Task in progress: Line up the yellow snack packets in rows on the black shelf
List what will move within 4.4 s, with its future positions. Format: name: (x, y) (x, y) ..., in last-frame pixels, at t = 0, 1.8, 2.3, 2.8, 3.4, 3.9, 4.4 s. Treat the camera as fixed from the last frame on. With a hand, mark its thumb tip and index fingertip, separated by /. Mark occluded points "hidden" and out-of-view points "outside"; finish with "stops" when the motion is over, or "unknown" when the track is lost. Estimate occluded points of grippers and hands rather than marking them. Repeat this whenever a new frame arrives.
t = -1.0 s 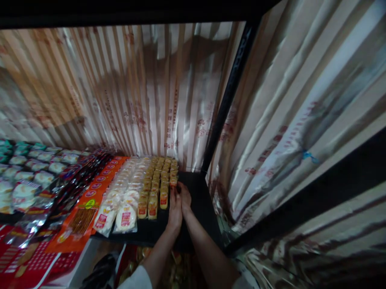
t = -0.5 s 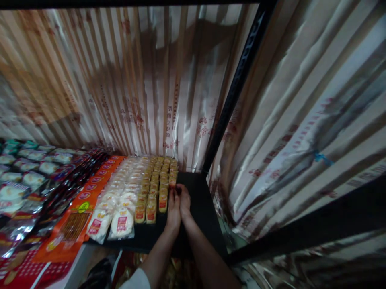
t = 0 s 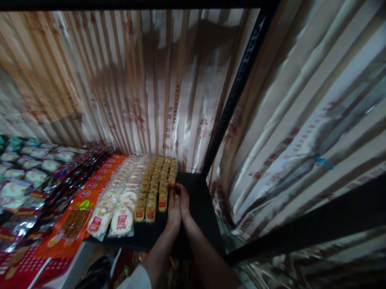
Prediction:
yellow snack packet: hidden hidden hidden (157, 269) outside (173, 266) (179, 227)
left hand: (177, 198)/(175, 187) (162, 257)/(162, 251) unknown
right hand: (175, 192)/(174, 186) (165, 264)/(160, 255) (167, 267)/(161, 255) unknown

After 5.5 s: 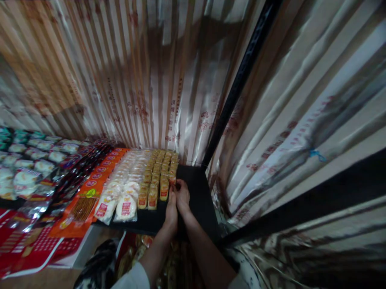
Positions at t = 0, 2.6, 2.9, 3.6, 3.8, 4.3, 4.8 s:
yellow snack packet: hidden (178, 264) (174, 277) (176, 280) (174, 276) (180, 218) (175, 188)
left hand: (171, 193)/(172, 187) (177, 274)/(176, 261) (169, 280)/(171, 265) (171, 274)/(171, 257) (171, 267)/(173, 254) (175, 223)/(175, 211) (175, 205)/(173, 194)
right hand: (174, 185)/(175, 181) (185, 265)/(180, 254) (182, 269)/(181, 256) (181, 284)/(180, 278) (180, 274)/(180, 258) (183, 222)/(184, 214) (177, 191)/(178, 188)

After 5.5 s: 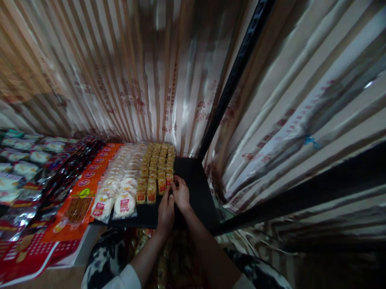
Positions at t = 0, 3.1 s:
left hand: (170, 196)/(170, 187) (174, 259)/(173, 249)
right hand: (173, 182)/(172, 177) (180, 259)/(179, 249)

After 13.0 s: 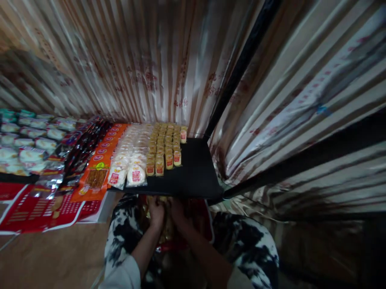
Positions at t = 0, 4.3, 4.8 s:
right hand: (167, 201)/(163, 198) (191, 205)/(184, 196) (179, 216)/(174, 211)

